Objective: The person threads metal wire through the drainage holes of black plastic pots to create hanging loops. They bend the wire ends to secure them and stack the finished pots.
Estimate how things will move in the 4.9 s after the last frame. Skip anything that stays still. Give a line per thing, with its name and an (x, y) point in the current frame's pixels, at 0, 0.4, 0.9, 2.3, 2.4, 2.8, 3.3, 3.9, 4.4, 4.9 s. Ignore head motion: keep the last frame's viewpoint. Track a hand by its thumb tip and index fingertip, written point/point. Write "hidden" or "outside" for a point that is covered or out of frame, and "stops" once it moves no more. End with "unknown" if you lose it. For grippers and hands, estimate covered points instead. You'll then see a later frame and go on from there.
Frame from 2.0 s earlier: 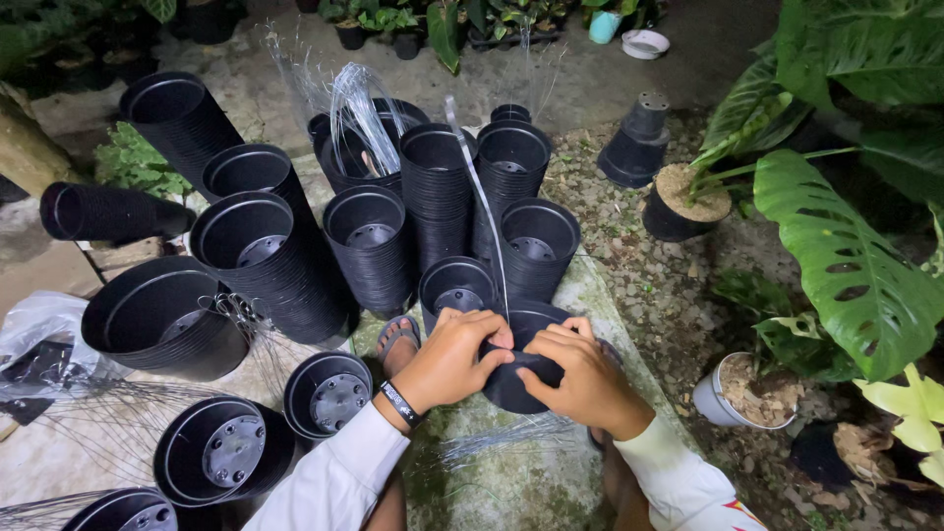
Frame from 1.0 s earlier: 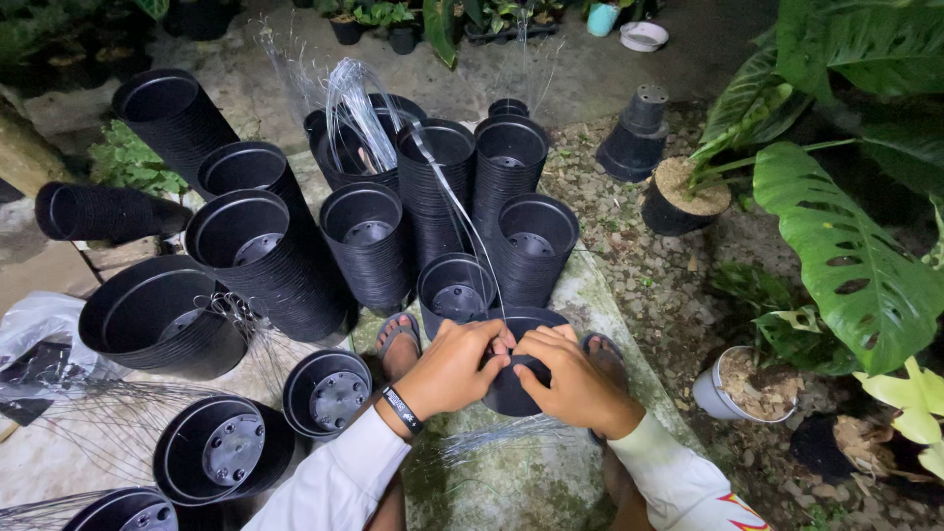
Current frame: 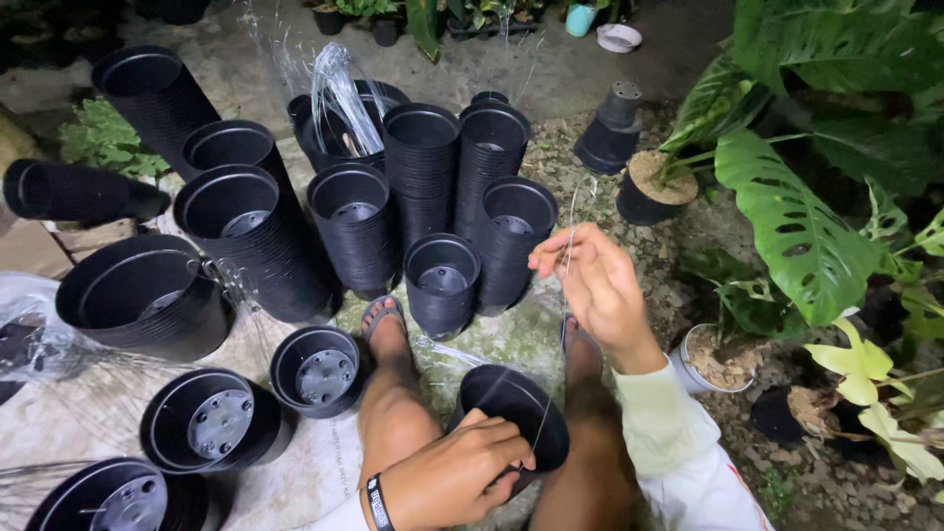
black plastic pot: (512, 422) (518, 428) (513, 432) (517, 428) (517, 428) (506, 429) (502, 431) (503, 439) (498, 437) (496, 433)
metal wire hanger: (566, 288) (579, 299) (572, 321) (568, 302) (566, 298) (524, 295) (511, 299) (517, 292) (516, 286) (525, 285)
left hand: (517, 483)/(525, 472) (514, 494)/(518, 480) (504, 504)/(507, 489) (516, 482)/(511, 479) (516, 481)/(508, 476) (508, 474)/(500, 470) (510, 477)/(503, 472) (515, 438)/(513, 442) (521, 430)/(517, 436) (525, 436)/(521, 442)
right hand: (589, 244)/(552, 249) (610, 237)/(587, 250) (613, 243)/(586, 254) (593, 214)/(570, 231) (591, 209)/(568, 225) (579, 331)/(576, 318) (510, 468)/(519, 465) (510, 471)/(516, 468) (520, 470)/(520, 460) (510, 476)/(508, 457)

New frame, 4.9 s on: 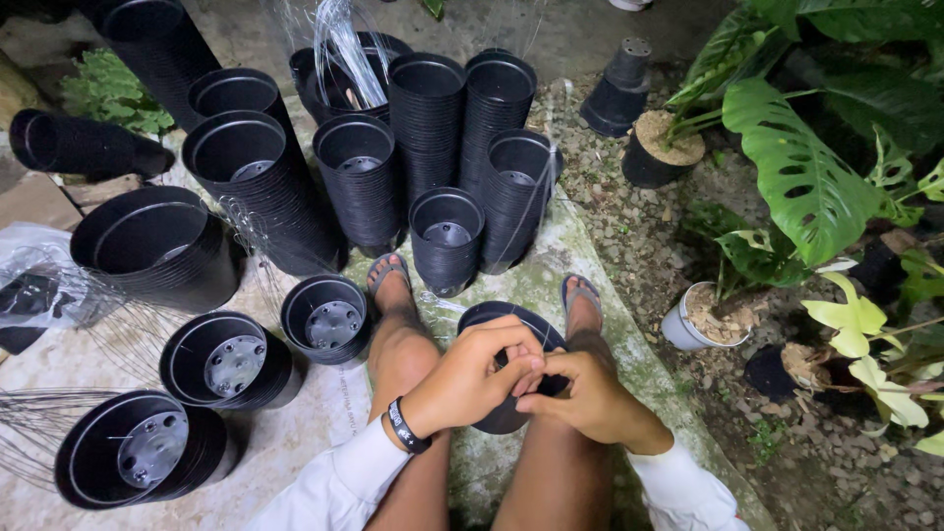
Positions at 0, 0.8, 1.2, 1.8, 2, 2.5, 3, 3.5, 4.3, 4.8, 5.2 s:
black plastic pot: (509, 364) (540, 273) (538, 184) (506, 198) (516, 205) (547, 277) (549, 277) (543, 284) (544, 277) (535, 265) (531, 264)
metal wire hanger: (540, 221) (635, 127) (700, 68) (666, 149) (648, 171) (658, 210) (601, 158) (583, 147) (593, 139) (572, 141) (570, 139)
left hand: (538, 363)/(534, 369) (532, 323)/(531, 311) (553, 236)/(557, 234) (553, 239)/(546, 238) (559, 254)/(561, 244) (539, 275)/(544, 260) (557, 270)/(554, 257) (553, 261)/(555, 256) (559, 254)/(557, 247) (546, 225)/(542, 222) (537, 230)/(537, 222)
right hand: (521, 406)/(519, 389) (564, 313)/(567, 312) (584, 228)/(588, 229) (557, 230)/(559, 237) (563, 234)/(567, 243) (589, 272)/(589, 283) (592, 227)/(584, 228) (562, 227)/(553, 236) (563, 225)/(556, 234) (554, 240)/(551, 237) (546, 240)/(544, 241)

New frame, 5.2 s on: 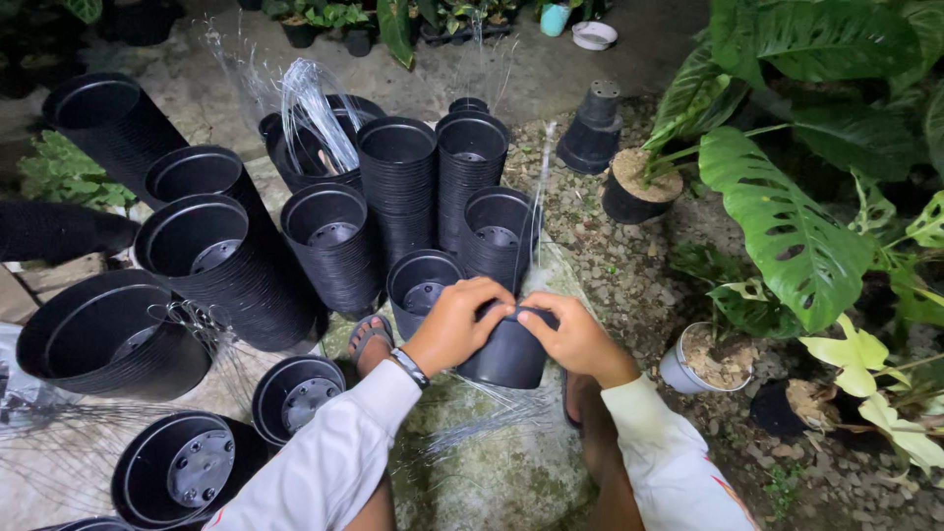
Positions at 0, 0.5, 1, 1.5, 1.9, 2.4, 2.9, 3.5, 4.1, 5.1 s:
black plastic pot: (506, 345) (507, 388) (505, 395) (505, 378) (535, 322) (527, 306) (520, 293) (510, 287) (469, 370) (483, 388)
metal wire hanger: (534, 214) (484, 247) (473, 253) (501, 241) (526, 202) (466, 221) (428, 225) (385, 258) (422, 244) (460, 260)
left hand: (508, 310)/(507, 302) (488, 377)/(499, 369) (494, 384)/(500, 379) (506, 359)/(505, 352) (507, 330)/(507, 329) (489, 318)/(484, 306) (480, 317)/(481, 326) (465, 314)/(458, 308) (458, 313)/(462, 310) (434, 278)/(450, 278)
right hand: (519, 318)/(518, 316) (516, 382)/(515, 376) (516, 389)/(514, 383) (517, 367)/(521, 361) (510, 341)/(514, 340) (495, 343)/(497, 344) (489, 344)/(491, 343) (473, 369)/(464, 355) (504, 394)/(497, 369) (502, 426)/(506, 413)

